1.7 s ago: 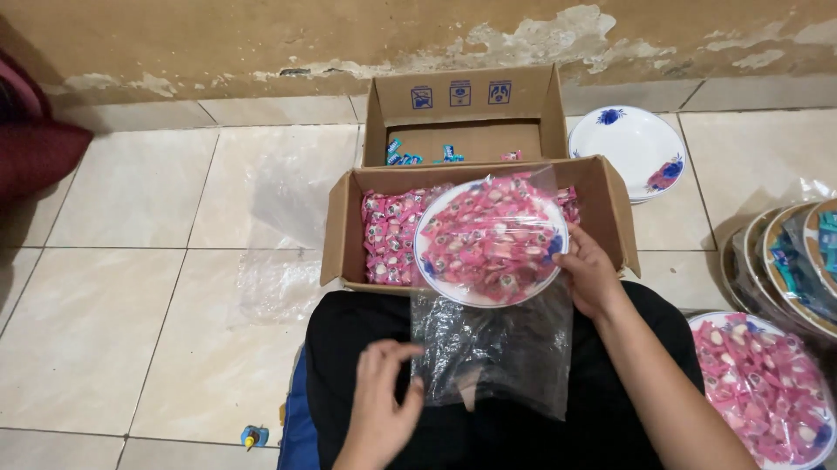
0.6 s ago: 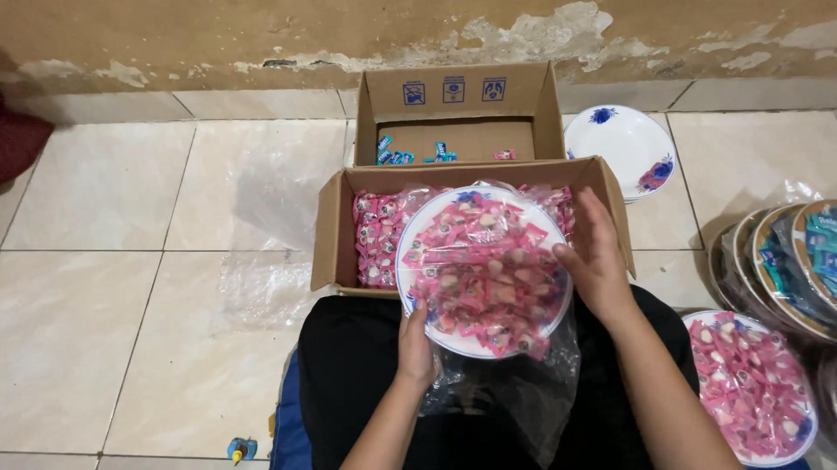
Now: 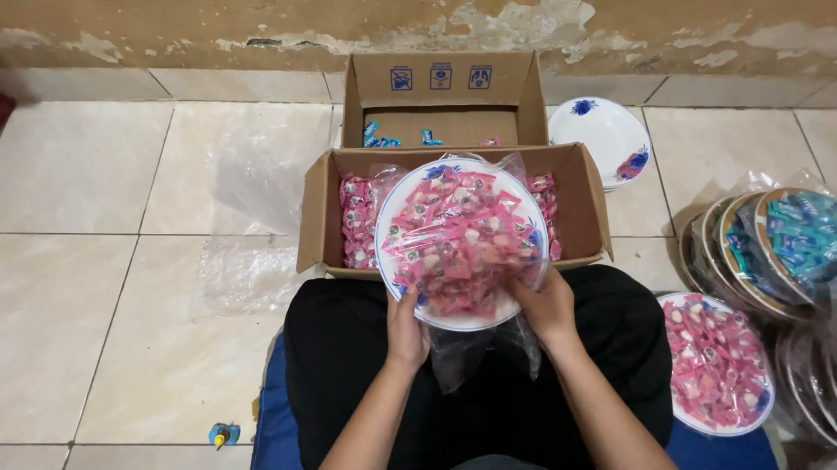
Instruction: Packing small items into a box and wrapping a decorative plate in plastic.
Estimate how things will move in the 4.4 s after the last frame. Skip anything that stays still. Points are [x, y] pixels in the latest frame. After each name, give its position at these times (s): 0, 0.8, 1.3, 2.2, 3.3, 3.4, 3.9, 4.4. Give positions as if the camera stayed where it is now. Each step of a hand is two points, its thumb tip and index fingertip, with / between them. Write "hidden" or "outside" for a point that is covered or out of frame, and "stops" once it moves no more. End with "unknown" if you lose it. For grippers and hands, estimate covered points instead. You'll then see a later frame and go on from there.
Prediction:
plastic-wrapped plate of pink candies: [462, 244] [512, 266] [569, 237] [539, 245] [725, 353] [715, 355] [734, 342] [758, 329]
left hand: [412, 281]/[402, 259] [450, 321]/[442, 268] [477, 278]/[449, 253] [462, 288]/[472, 257] [666, 282]/[656, 283] [668, 292]/[649, 289] [686, 316]/[652, 281] [522, 230]/[516, 203]
right hand: [502, 277]/[518, 266] [573, 256]/[551, 258] [613, 261]/[588, 239] [635, 335]/[578, 306] [736, 397]/[723, 378] [726, 393]/[712, 376] [733, 351]/[762, 350] [690, 223]/[690, 213]

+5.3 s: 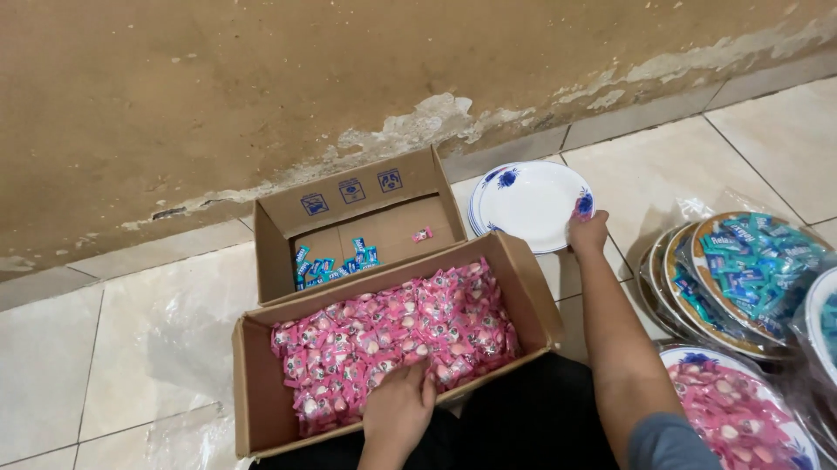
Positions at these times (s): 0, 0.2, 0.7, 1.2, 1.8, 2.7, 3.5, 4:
white plate with blue flowers: [534, 206] [554, 202] [450, 267] [423, 335] [421, 345] [421, 351] [480, 431] [446, 393]
clear plastic bag: hidden hidden hidden [182, 343] [62, 375] [392, 315] [371, 319] [376, 305]
left hand: [429, 374]/[427, 359] [429, 371]/[425, 359] [355, 363]/[355, 346] [240, 352]/[191, 361] [211, 375]/[222, 360] [365, 356]/[375, 332] [328, 341]/[333, 323] [340, 341]/[345, 324]
right hand: [578, 215]/[589, 218] [595, 205]/[606, 203] [506, 253]/[503, 226] [467, 317]/[468, 300] [465, 325]/[469, 309] [472, 298]/[477, 269] [492, 365]/[484, 298] [465, 337]/[453, 285]

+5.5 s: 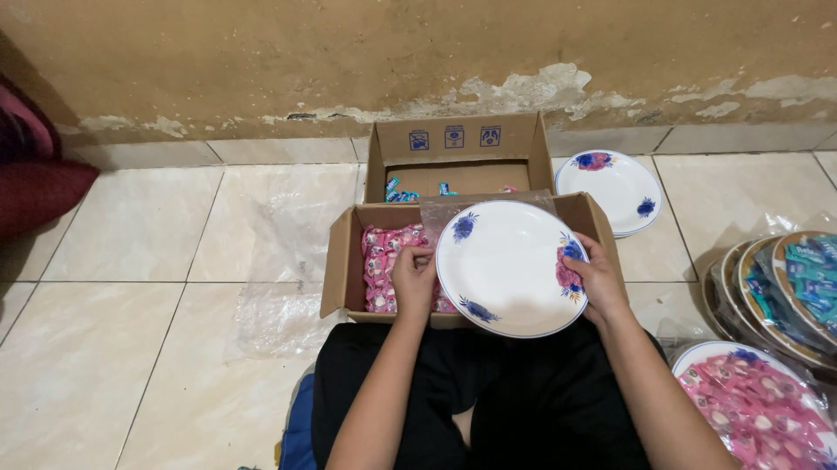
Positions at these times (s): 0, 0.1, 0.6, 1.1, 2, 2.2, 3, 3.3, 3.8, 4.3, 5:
white plate with blue flowers: [513, 269] [513, 270] [512, 270] [514, 271] [514, 266] [515, 266] [517, 262] [513, 257] [515, 215] [490, 203] [463, 204]
clear plastic bag: [471, 235] [471, 235] [471, 236] [472, 235] [473, 234] [473, 233] [476, 232] [476, 231] [488, 218] [486, 216] [465, 214]
left hand: [439, 252]/[430, 252] [438, 252]/[430, 252] [439, 253]/[417, 235] [438, 252]/[419, 234] [441, 255]/[433, 254] [442, 256]/[435, 254] [447, 258]/[438, 258] [442, 255]/[435, 254] [478, 275]/[472, 272] [460, 286]/[471, 271] [466, 283]/[472, 288]
right hand: [564, 257]/[574, 234] [564, 258]/[574, 235] [563, 259]/[573, 235] [563, 259]/[574, 235] [566, 258]/[578, 235] [567, 258]/[578, 235] [568, 258]/[580, 235] [561, 253]/[575, 233] [558, 239]/[578, 229] [512, 240]/[516, 233] [493, 234]/[508, 225]

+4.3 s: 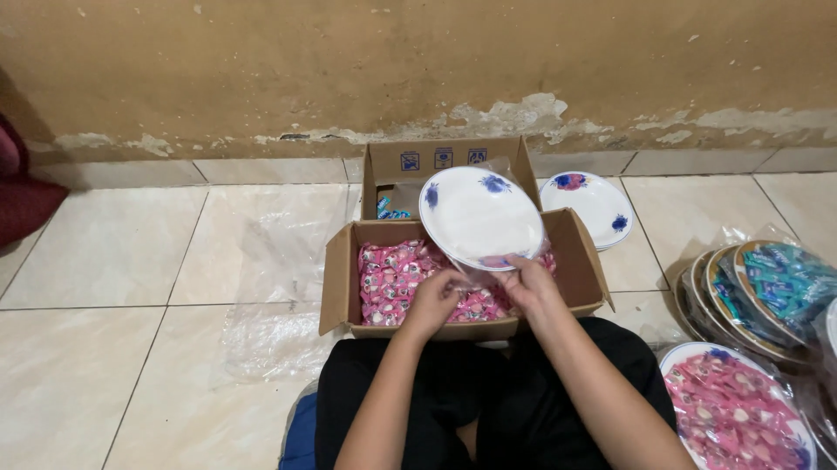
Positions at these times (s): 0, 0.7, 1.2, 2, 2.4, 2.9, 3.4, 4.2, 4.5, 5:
white plate with blue flowers: [481, 219] [462, 218] [450, 230] [464, 208] [464, 208] [466, 207] [468, 217] [463, 205] stops
clear plastic bag: [481, 230] [463, 228] [451, 232] [478, 246] [475, 243] [477, 243] [476, 241] [474, 239] stops
left hand: [460, 297]/[470, 282] [464, 295]/[471, 299] [461, 299]/[472, 300] [436, 274]/[443, 273] [422, 277]/[426, 276] [417, 272]/[423, 271] [408, 268]/[406, 258] [426, 267]/[428, 270] [425, 268]/[429, 269] [418, 266]/[425, 270]
right hand: [505, 253]/[507, 247] [493, 245]/[505, 237] [491, 246]/[494, 242] [507, 301]/[512, 297] [543, 282]/[554, 274] [559, 275]/[556, 266] [550, 272]/[549, 256] [539, 269]/[540, 265] [553, 259]/[550, 254] [534, 263]/[553, 242]

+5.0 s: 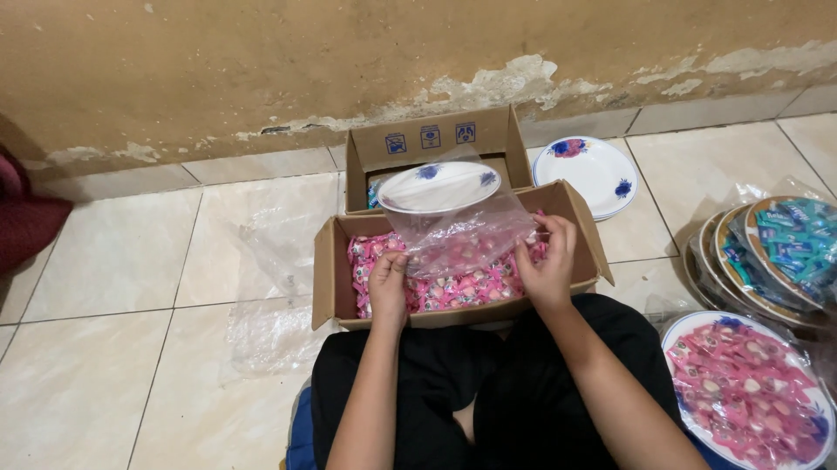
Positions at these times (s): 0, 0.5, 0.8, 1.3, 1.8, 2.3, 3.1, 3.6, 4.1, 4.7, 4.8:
white plate with blue flowers: [438, 188] [440, 190] [441, 200] [447, 221] [458, 287] [468, 290] [453, 279] [459, 274] [474, 272] [459, 273] [458, 272]
clear plastic bag: [452, 218] [453, 218] [450, 221] [449, 230] [476, 307] [471, 303] [458, 297] [461, 280] [477, 278] [463, 277] [461, 275]
left hand: [401, 253]/[409, 256] [397, 255]/[407, 259] [378, 247]/[388, 241] [399, 270]/[403, 264] [423, 330]/[422, 313] [392, 312]/[407, 317] [424, 319]/[404, 311] [398, 275]/[407, 279] [395, 281]/[401, 278] [407, 286]/[398, 271] [405, 283]/[400, 273]
right hand: [519, 242]/[536, 218] [527, 227]/[525, 220] [516, 232]/[522, 221] [498, 277]/[508, 253] [560, 307]/[552, 292] [536, 283]/[550, 300] [524, 295]/[524, 287] [523, 257]/[523, 248] [553, 246]/[560, 252] [521, 281]/[528, 258] [525, 281]/[527, 258]

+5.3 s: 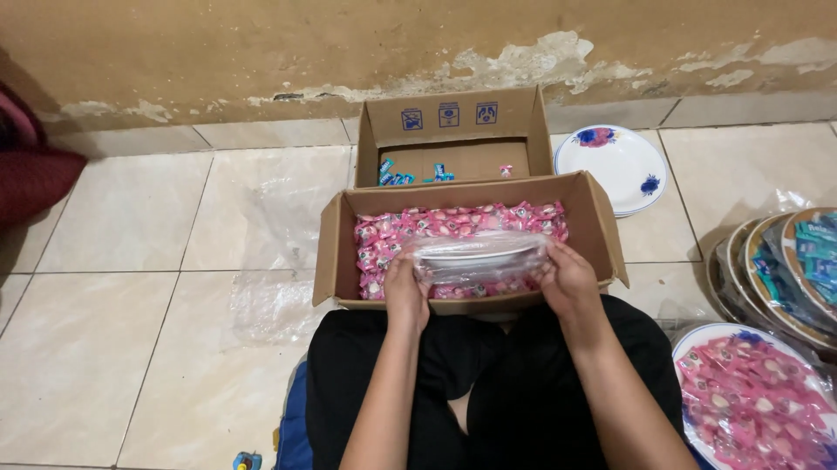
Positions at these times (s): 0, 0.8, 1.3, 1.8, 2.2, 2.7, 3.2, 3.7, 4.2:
small handful of pink candies: hidden hidden hidden hidden hidden hidden [553, 229] [479, 278] hidden
left hand: [409, 256]/[416, 248] [411, 266]/[399, 246] [459, 251]/[466, 240] [468, 238]/[477, 227] [398, 238]/[383, 220] [380, 249]/[380, 249] [395, 251]/[391, 241] [397, 251]/[393, 244] [396, 251]/[389, 238]
right hand: [550, 244]/[546, 238] [543, 255]/[551, 244] [504, 284]/[492, 277] [475, 273]/[468, 260] [542, 214]/[534, 206] [552, 249]/[552, 243] [547, 237]/[548, 221] [513, 242]/[504, 236] [542, 272]/[534, 261]

